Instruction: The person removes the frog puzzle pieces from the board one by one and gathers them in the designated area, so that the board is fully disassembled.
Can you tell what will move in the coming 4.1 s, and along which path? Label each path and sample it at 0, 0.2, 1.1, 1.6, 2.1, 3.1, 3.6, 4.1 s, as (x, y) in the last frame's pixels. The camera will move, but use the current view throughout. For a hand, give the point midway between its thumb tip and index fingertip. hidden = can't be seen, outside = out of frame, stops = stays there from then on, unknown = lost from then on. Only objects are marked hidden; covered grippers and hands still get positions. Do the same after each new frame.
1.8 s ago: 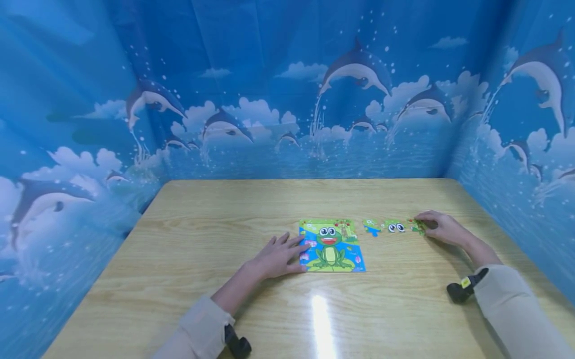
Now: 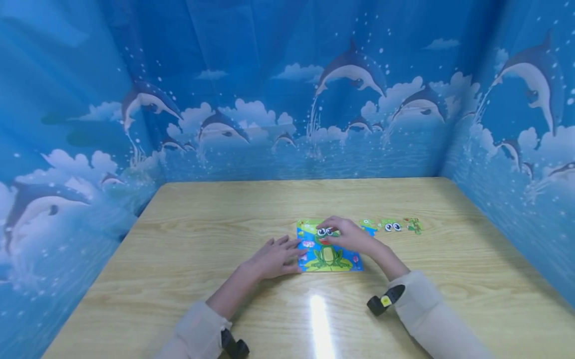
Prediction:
blue puzzle piece with pink lotus: (309, 243) (309, 243) (309, 244) (311, 244) (311, 245) (320, 238) (342, 233) (361, 232)
right hand: (320, 234) (314, 240) (312, 245) (313, 244) (314, 241) (325, 236) (347, 231) (366, 231)

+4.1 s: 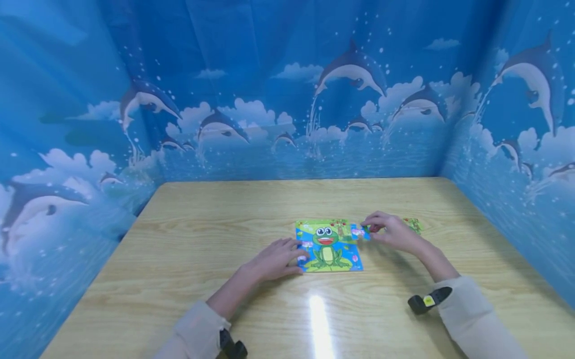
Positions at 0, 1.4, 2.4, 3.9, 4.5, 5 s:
blue puzzle piece with pink lotus: (360, 232) (376, 244) (376, 243) hidden hidden hidden
right hand: (366, 231) (381, 242) (380, 242) (332, 240) (327, 243) (328, 242)

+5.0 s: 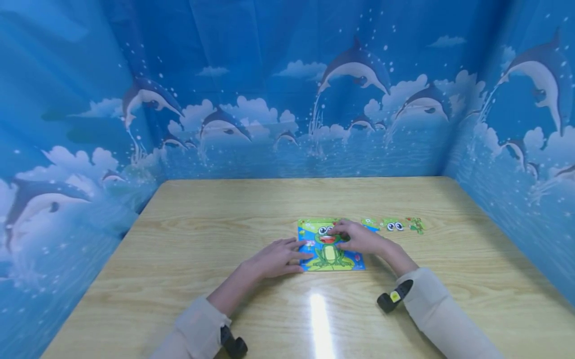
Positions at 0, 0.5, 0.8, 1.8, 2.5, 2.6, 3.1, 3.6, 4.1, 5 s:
puzzle piece with frog mouth: (329, 242) (329, 243) (329, 243) (329, 243) (329, 243) (329, 243) (330, 241) (348, 238) (375, 234) (401, 240)
right hand: (330, 241) (331, 239) (330, 239) (331, 237) (329, 243) (329, 243) (331, 241) (348, 237) (377, 235) (405, 239)

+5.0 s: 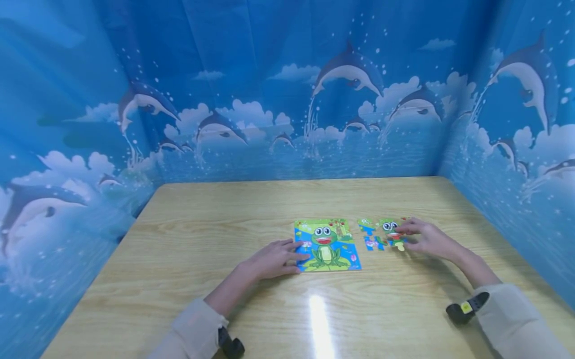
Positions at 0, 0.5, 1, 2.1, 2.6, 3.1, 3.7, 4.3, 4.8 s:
right hand: (400, 239) (402, 242) (401, 243) (382, 234) (353, 234) (340, 239) stops

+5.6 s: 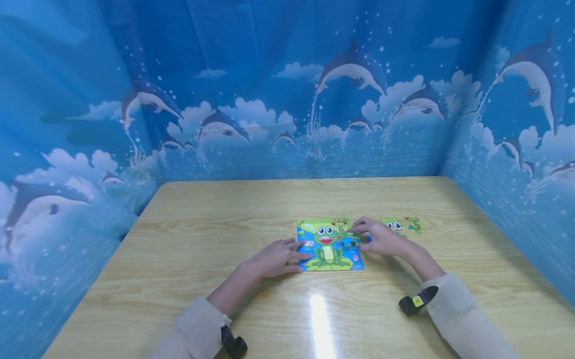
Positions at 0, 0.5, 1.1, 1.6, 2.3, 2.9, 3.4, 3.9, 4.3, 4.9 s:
blue and green puzzle piece: (352, 239) (372, 236) (398, 235) (417, 236) (424, 242) stops
right hand: (353, 240) (375, 236) (400, 236) (418, 237) (427, 243) (427, 244) (427, 244) (427, 244) (426, 241) (391, 234)

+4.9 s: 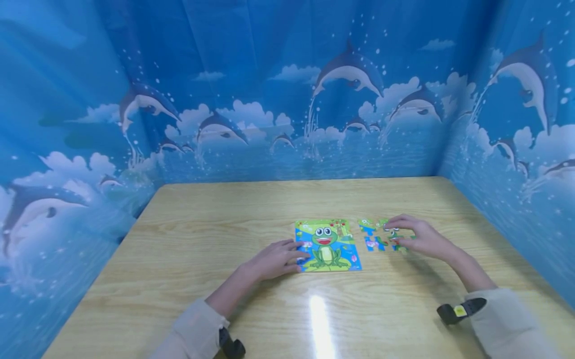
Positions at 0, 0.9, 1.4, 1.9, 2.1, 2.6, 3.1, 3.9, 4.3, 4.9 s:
corner puzzle piece with lily pad: (307, 263) (307, 263) (307, 263) (307, 263) (307, 263) (308, 262) (307, 262) (309, 260) (311, 257) (338, 248)
right hand: (389, 235) (324, 245) (311, 252) (311, 259) (311, 259) (311, 258) (311, 255) (310, 254) (311, 252) (340, 242)

